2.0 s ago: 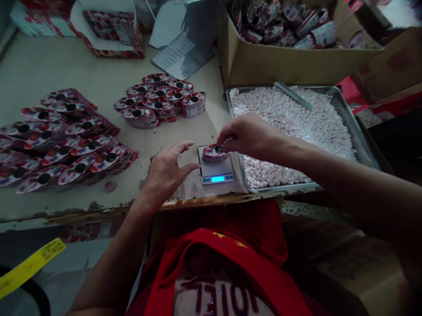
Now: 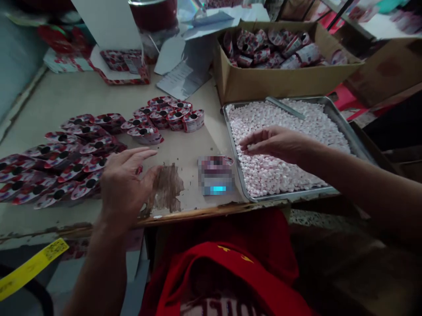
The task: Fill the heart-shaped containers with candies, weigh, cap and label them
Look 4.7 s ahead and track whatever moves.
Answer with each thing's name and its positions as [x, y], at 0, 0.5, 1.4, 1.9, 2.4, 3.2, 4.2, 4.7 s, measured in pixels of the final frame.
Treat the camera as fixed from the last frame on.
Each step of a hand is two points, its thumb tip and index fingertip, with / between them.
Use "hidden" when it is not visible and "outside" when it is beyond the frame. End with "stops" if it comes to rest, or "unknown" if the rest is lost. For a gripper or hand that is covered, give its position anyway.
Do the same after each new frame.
left hand: [160, 164]/[158, 153] [192, 169]/[188, 151] [209, 178]/[206, 154] [189, 161]/[192, 154] [202, 162]/[204, 163] [198, 154]/[199, 150] [201, 161]/[199, 149] [224, 175]/[229, 162]
right hand: [243, 149]/[243, 151] [214, 156]/[222, 160] [226, 147]/[223, 146] [255, 159]/[255, 160] [242, 147]/[248, 145] [218, 151]/[223, 148] [214, 165]/[215, 160] [219, 122]/[223, 121]

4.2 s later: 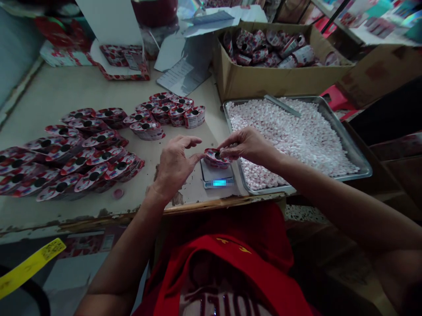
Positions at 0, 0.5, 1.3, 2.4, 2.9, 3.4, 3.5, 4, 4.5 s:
red patterned candy container: [217, 158] [223, 160] [125, 145] [128, 148] stops
red patterned candy container: [194, 116] [194, 116] [205, 146] [212, 158] stops
left hand: [203, 154]/[202, 142] [225, 168]/[229, 156] [139, 148]/[136, 143] [197, 170]/[194, 149] [210, 175]/[209, 154] [201, 166]/[198, 150] [201, 164]/[198, 149] [202, 167]/[198, 151] [207, 169]/[206, 153]
right hand: [216, 157]/[217, 153] [221, 116]/[225, 116] [207, 144]/[215, 147] [221, 147]/[223, 146] [217, 156]/[217, 157] [249, 153]/[245, 147] [255, 158]/[250, 153] [269, 139]/[273, 140] [230, 151]/[228, 152]

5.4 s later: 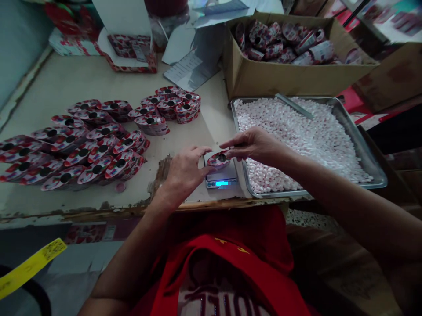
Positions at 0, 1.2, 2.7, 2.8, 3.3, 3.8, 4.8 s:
red patterned candy container: [218, 161] [153, 154] [149, 155] stops
red patterned candy container: [187, 111] [210, 155] [224, 161] stops
red patterned candy container: hidden hidden [191, 99] [192, 98] [188, 98] [190, 104] [172, 108]
left hand: [211, 167]/[211, 152] [149, 155]/[146, 140] [198, 102]/[198, 93] [198, 103]/[198, 99] [195, 103]/[194, 99] [198, 112]/[201, 102] [219, 167]/[222, 143]
right hand: [221, 158]/[218, 153] [214, 154]/[219, 159] [277, 149]/[276, 150] [274, 148]/[274, 151] [243, 160]/[242, 160] [235, 152]/[228, 155] [231, 156]/[228, 159]

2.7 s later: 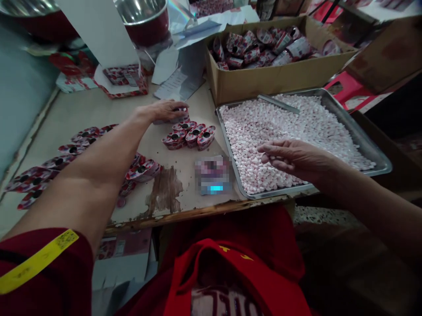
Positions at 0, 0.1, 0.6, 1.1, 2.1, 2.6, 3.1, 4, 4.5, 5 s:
red patterned candy container: [213, 169] [213, 169] [213, 169] [213, 169] [210, 167] [141, 132] [139, 149] stops
red patterned candy container: [206, 137] [206, 137] [206, 137] [206, 137] [206, 137] [203, 141] [206, 172] [213, 169] stops
red patterned candy container: [180, 112] [181, 112] [177, 113] [179, 118] [162, 124] stops
left hand: [186, 114]/[186, 106] [187, 116]/[187, 111] [184, 116]/[184, 112] [187, 124]/[189, 114] [209, 173]/[209, 150] [150, 134]/[143, 126] [145, 144]/[144, 137] [179, 150]/[182, 140] [194, 166]/[196, 154] [202, 180]/[201, 161]
right hand: [260, 150]/[260, 151] [256, 150]/[257, 152] [227, 165]/[226, 165] [221, 158]/[216, 161] [218, 162]/[217, 165] [211, 139]/[207, 138] [215, 172]/[218, 177] [245, 137]/[239, 139] [271, 126]/[272, 129] [217, 160]/[219, 164]

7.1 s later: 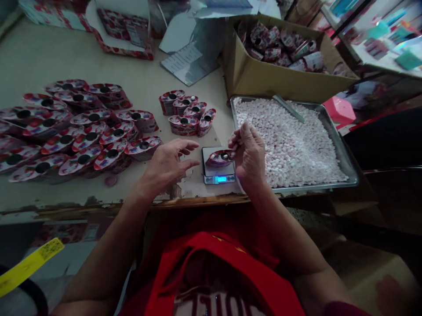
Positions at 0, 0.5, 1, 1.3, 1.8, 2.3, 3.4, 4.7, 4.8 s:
red patterned candy container: [221, 158] [220, 158] [225, 159] [226, 158] [225, 158] [223, 158] [230, 157] [199, 158] [190, 158]
left hand: [200, 162]/[199, 147] [205, 160]/[202, 149] [215, 155]/[211, 150] [217, 155]/[213, 151] [218, 155]/[215, 151] [214, 153]/[214, 153] [226, 144]/[222, 143] [97, 177]/[95, 170] [103, 176]/[101, 170]
right hand: [248, 121]/[233, 135] [244, 122]/[225, 124] [274, 139]/[267, 141] [242, 154]/[239, 149] [234, 158]/[228, 153] [235, 153]/[234, 155] [269, 142]/[267, 141] [198, 162]/[201, 153] [188, 162]/[191, 153]

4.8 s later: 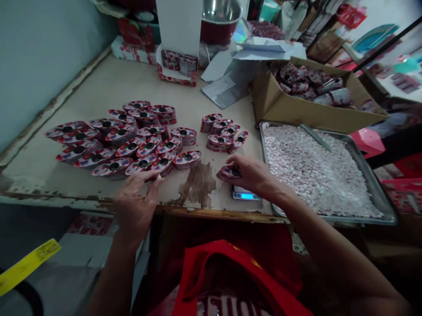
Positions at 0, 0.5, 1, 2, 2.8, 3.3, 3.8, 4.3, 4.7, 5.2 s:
red patterned candy container: [229, 173] [208, 168] [207, 168] [292, 151] [272, 149] [208, 172] [180, 173] stops
red patterned candy container: [219, 143] [219, 143] [219, 143] [219, 143] [219, 143] [224, 142] [240, 161] [253, 175] stops
left hand: [162, 179]/[163, 174] [212, 185]/[213, 181] [205, 172]/[211, 158] [288, 151]/[296, 148] [276, 154]/[282, 139] [209, 177]/[212, 173] [178, 184]/[180, 179] [212, 192]/[222, 186] [237, 176]/[241, 172] [246, 182]/[245, 160]
right hand: [224, 176]/[228, 168] [231, 173]/[228, 159] [342, 154]/[323, 156] [305, 154]/[309, 149] [321, 151]/[327, 145] [236, 146]/[236, 144] [237, 164]/[241, 166] [287, 177]/[288, 168] [299, 173]/[299, 171] [300, 169]/[296, 168]

